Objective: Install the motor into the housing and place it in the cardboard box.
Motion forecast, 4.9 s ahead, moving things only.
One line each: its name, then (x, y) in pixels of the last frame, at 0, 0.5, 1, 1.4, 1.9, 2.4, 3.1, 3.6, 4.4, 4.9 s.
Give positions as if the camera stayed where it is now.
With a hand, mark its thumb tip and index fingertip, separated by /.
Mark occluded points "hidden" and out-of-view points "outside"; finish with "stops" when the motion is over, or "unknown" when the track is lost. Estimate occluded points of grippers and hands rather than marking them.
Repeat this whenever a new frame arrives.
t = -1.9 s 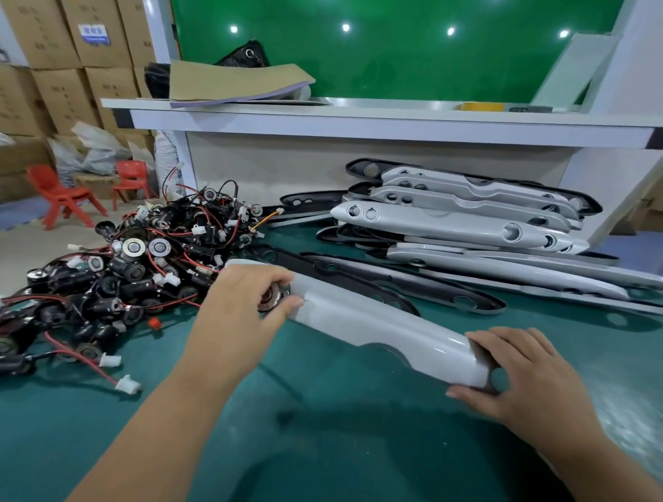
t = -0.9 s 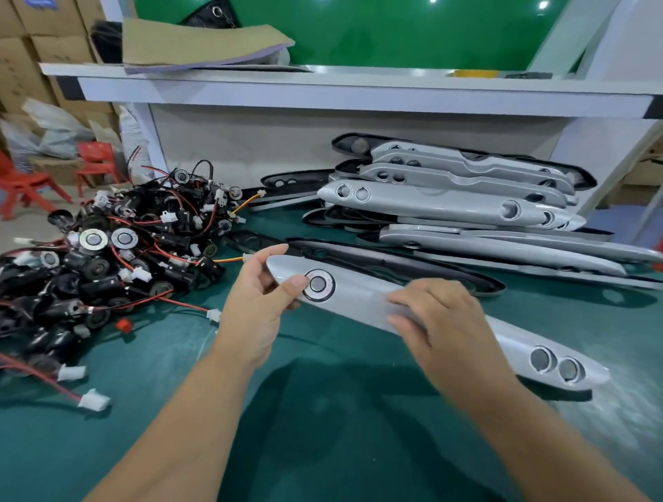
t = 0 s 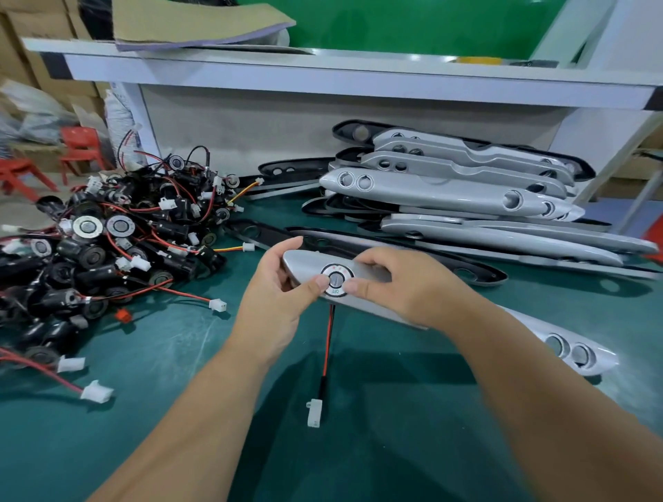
long silver plastic housing: (440, 307) (455, 317) (461, 326) (464, 324) (464, 327) (466, 326) (476, 321) (433, 314) (446, 318) (567, 485)
black cylindrical motor with red wire: (336, 281) (336, 292) (338, 296) (339, 295) (340, 298) (344, 297) (348, 299) (338, 300) (341, 307) (502, 465)
left hand: (330, 277)/(308, 240) (332, 286)/(315, 261) (326, 289)/(318, 269) (326, 286)/(322, 262) (324, 290)/(318, 268) (328, 288)/(322, 266) (330, 290)/(326, 266) (334, 302)/(314, 273) (335, 311)/(323, 285) unknown
right hand: (341, 282)/(347, 261) (332, 291)/(348, 280) (329, 311)/(353, 287) (322, 308)/(356, 292) (323, 306)/(357, 297) (328, 303)/(354, 285) (356, 315)/(355, 276) (491, 356)/(494, 297) (506, 365)/(515, 311) unknown

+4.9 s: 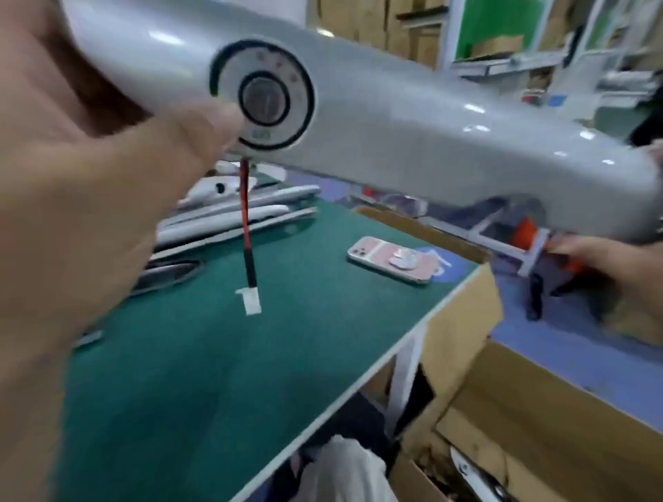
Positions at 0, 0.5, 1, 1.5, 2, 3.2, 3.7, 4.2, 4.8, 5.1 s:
long silver plastic housing: (291, 400) (423, 456) outside outside hidden hidden hidden hidden hidden hidden
black cylindrical motor with red wire: (202, 441) (395, 454) (542, 464) hidden hidden hidden hidden hidden hidden hidden
long silver plastic housing: outside outside outside outside outside (120, 325) (98, 328) (58, 315) (67, 309) (75, 300)

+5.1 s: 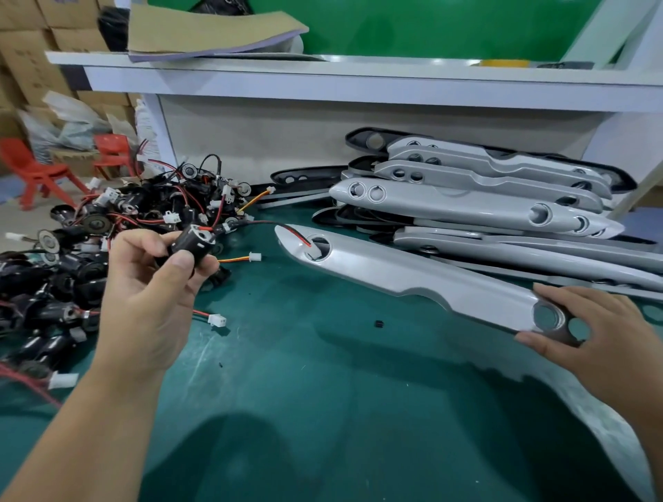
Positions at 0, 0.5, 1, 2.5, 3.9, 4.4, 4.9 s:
long silver plastic housing: (427, 279) (402, 295) (397, 315) (382, 314) (418, 327) (417, 328) (420, 333)
black cylindrical motor with red wire: (192, 246) (259, 277) (282, 290) (311, 298) (315, 315) (314, 318) (313, 320)
left hand: (192, 250)/(168, 248) (283, 281)/(272, 252) (275, 278)/(260, 242) (304, 287)/(273, 242) (297, 306)/(294, 271) (298, 306)/(293, 276) (294, 305)/(295, 281)
right hand: (512, 335)/(534, 293) (500, 329)/(517, 282) (505, 372)/(490, 320) (320, 299)/(319, 255) (301, 315)/(328, 304) (291, 334)/(333, 313) (290, 338)/(338, 312)

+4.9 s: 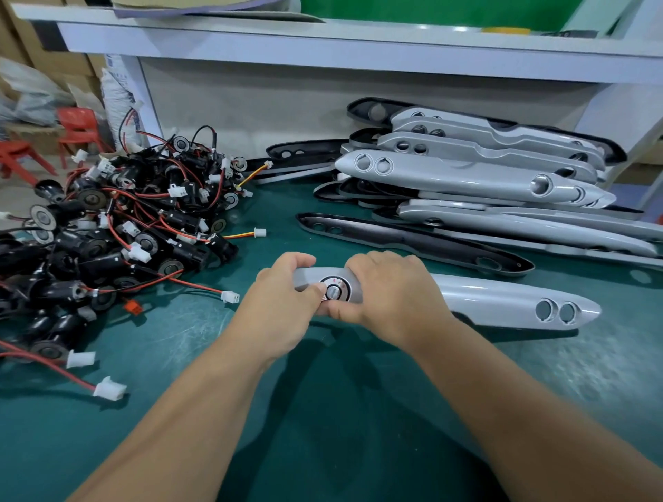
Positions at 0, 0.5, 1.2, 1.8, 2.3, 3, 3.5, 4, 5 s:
long silver plastic housing: (448, 297) (443, 299) (454, 297) (452, 305) (464, 307) (452, 307) hidden hidden outside
black cylindrical motor with red wire: (334, 291) (328, 290) (340, 283) (332, 285) (337, 286) (332, 289) outside hidden hidden
left hand: (315, 276)/(313, 253) (311, 275)/(313, 264) (313, 266)/(330, 250) (302, 264)/(313, 252) (333, 282)/(326, 260) (332, 287)/(321, 256) outside unknown
right hand: (315, 308)/(357, 282) (309, 306)/(348, 277) (317, 299)/(346, 273) (315, 298)/(338, 274) (321, 292)/(352, 276) (532, 356)/(554, 307) unknown

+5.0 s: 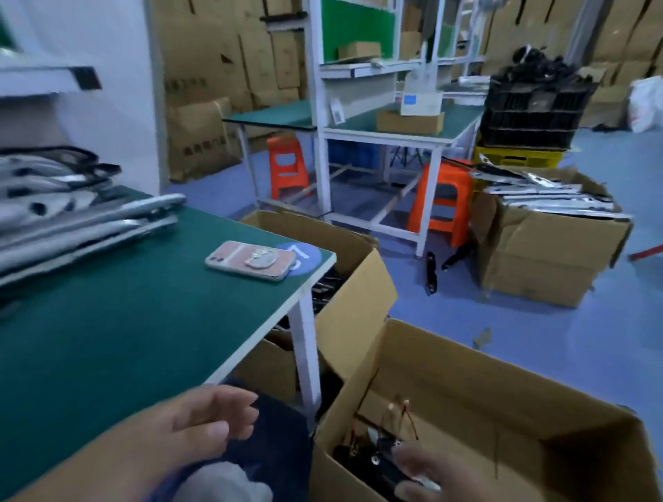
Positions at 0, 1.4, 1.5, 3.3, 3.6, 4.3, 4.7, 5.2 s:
left hand: (225, 454)/(249, 403) outside outside unknown
right hand: (395, 500)/(383, 460) outside outside outside outside outside outside outside

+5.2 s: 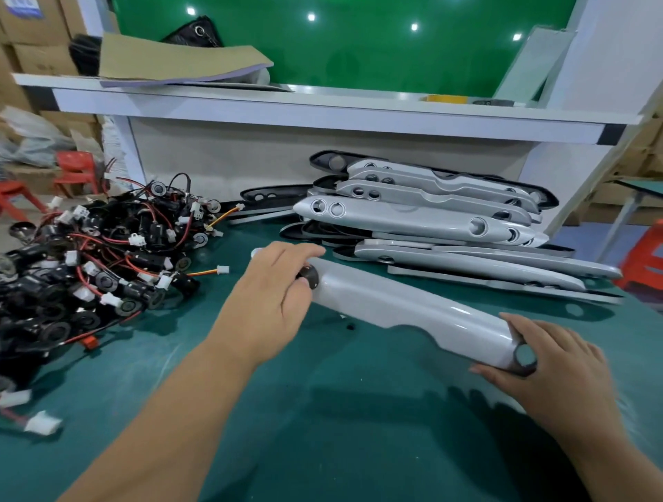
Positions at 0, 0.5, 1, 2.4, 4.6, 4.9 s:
long silver plastic housing: (409, 308) (399, 321) (413, 337) (421, 334) hidden hidden
black cylindrical motor with red wire: (307, 276) (291, 293) (298, 301) (310, 306) hidden outside
left hand: (306, 278)/(322, 252) (291, 273)/(279, 253) (295, 282)/(285, 263) (307, 291)/(284, 284) unknown
right hand: (475, 362)/(508, 323) (469, 377)/(492, 329) (302, 313)/(301, 277) (297, 319)/(327, 292) unknown

